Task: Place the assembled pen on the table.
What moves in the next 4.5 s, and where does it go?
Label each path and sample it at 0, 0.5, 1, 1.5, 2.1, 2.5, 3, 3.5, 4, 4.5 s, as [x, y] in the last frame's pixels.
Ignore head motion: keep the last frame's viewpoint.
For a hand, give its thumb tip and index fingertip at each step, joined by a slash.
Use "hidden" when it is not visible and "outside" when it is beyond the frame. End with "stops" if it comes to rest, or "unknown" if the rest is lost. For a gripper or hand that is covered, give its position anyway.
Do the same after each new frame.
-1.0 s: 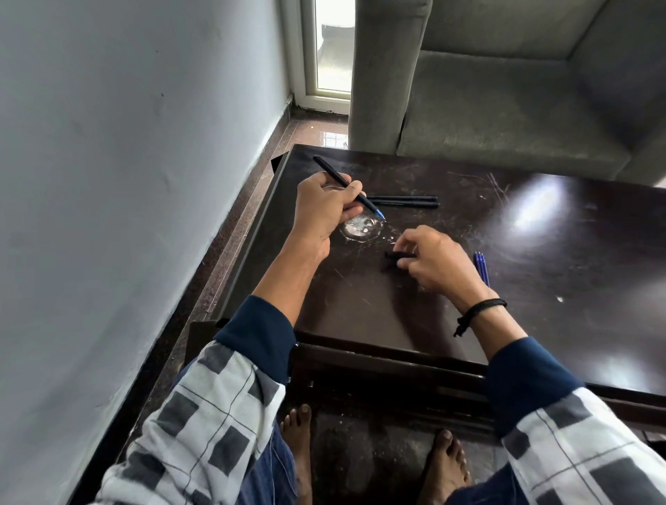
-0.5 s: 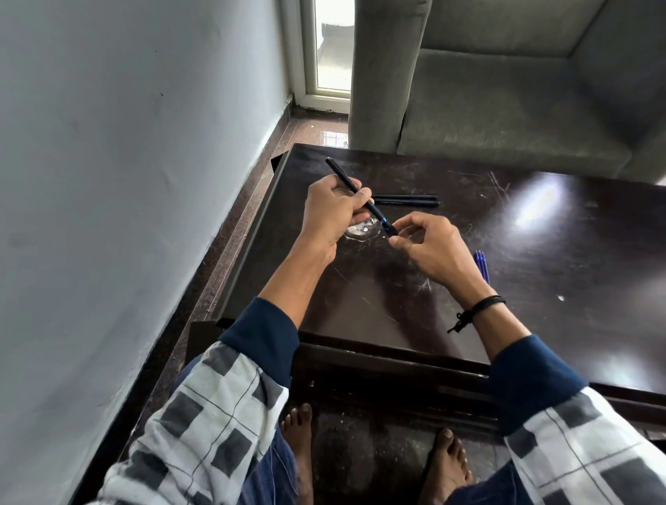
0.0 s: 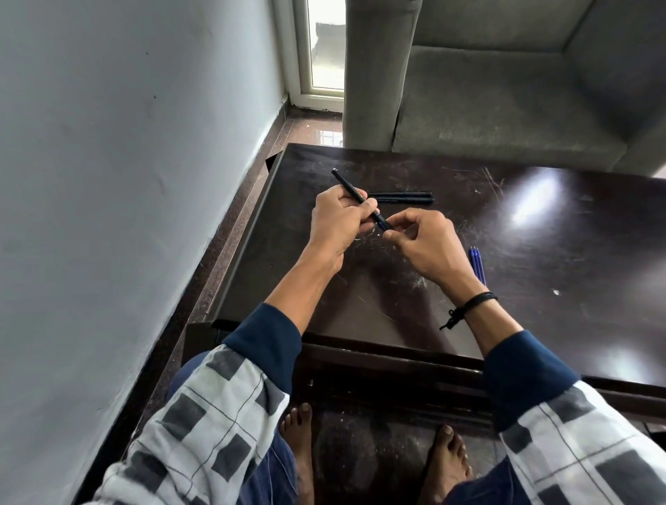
black pen: [360, 200] [363, 204] [396, 221] [396, 211] [398, 203] [399, 204] [395, 206] [395, 206] [395, 206] [389, 202]
bunch of blue pen refills: [479, 271] [479, 271] [479, 271] [479, 271] [479, 271] [479, 271] [464, 283] [326, 275] [332, 278] [332, 278]
left hand: [371, 204]/[367, 198] [374, 207]/[372, 204] [364, 218]/[365, 215] [367, 206]/[368, 208] [374, 202]/[371, 184] [379, 209]/[375, 185] [344, 237]/[347, 221] [298, 225]/[300, 217] [305, 223]/[308, 217] [327, 224]/[328, 215]
right hand: [386, 233]/[386, 226] [394, 232]/[390, 224] [429, 224]/[422, 217] [428, 214]/[427, 211] [428, 209]/[431, 201] [485, 233]/[483, 225] [462, 282]/[459, 276] [324, 274]/[327, 271] [353, 256]/[350, 251] [393, 202]/[390, 185]

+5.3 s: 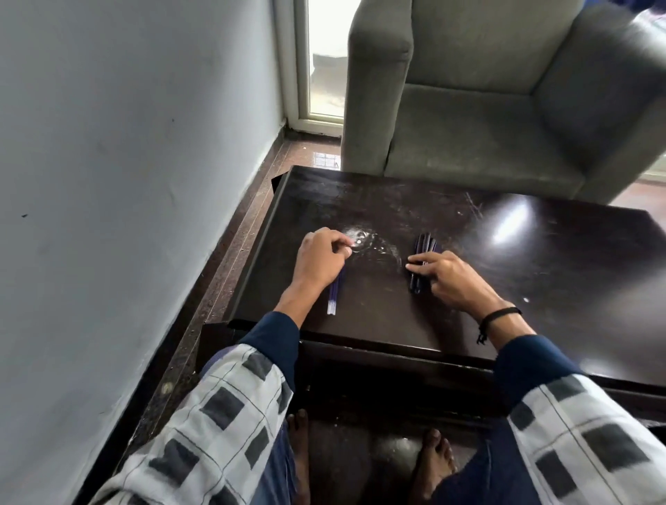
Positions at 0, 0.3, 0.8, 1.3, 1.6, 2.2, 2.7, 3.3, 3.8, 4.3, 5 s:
black pen: [428, 264] [431, 275] [436, 279] stops
pair of black pens: [418, 262] [422, 271] [423, 272] [421, 271] [420, 270] [421, 273] stops
bunch of blue pen refills: [334, 287] [334, 287] [334, 287] [334, 287] [334, 287] [336, 283] [338, 280] [339, 269] stops
left hand: [347, 249]/[352, 244] [405, 295]/[406, 286] [429, 304]/[428, 289] [431, 308]/[429, 291] [427, 301]/[423, 281] [368, 286]/[365, 271] [338, 292]/[333, 289] [341, 278]/[336, 275] [336, 261]/[332, 257] [335, 252]/[334, 247] [337, 246]/[337, 242]
right hand: [441, 276]/[410, 266] [453, 268]/[429, 249] [425, 267]/[427, 253] [422, 277]/[425, 260] [424, 272]/[425, 255] [432, 266]/[435, 251] [433, 271]/[435, 254] [429, 269]/[428, 257] [428, 241]/[432, 230] [417, 239]/[417, 244] [439, 339]/[422, 248]

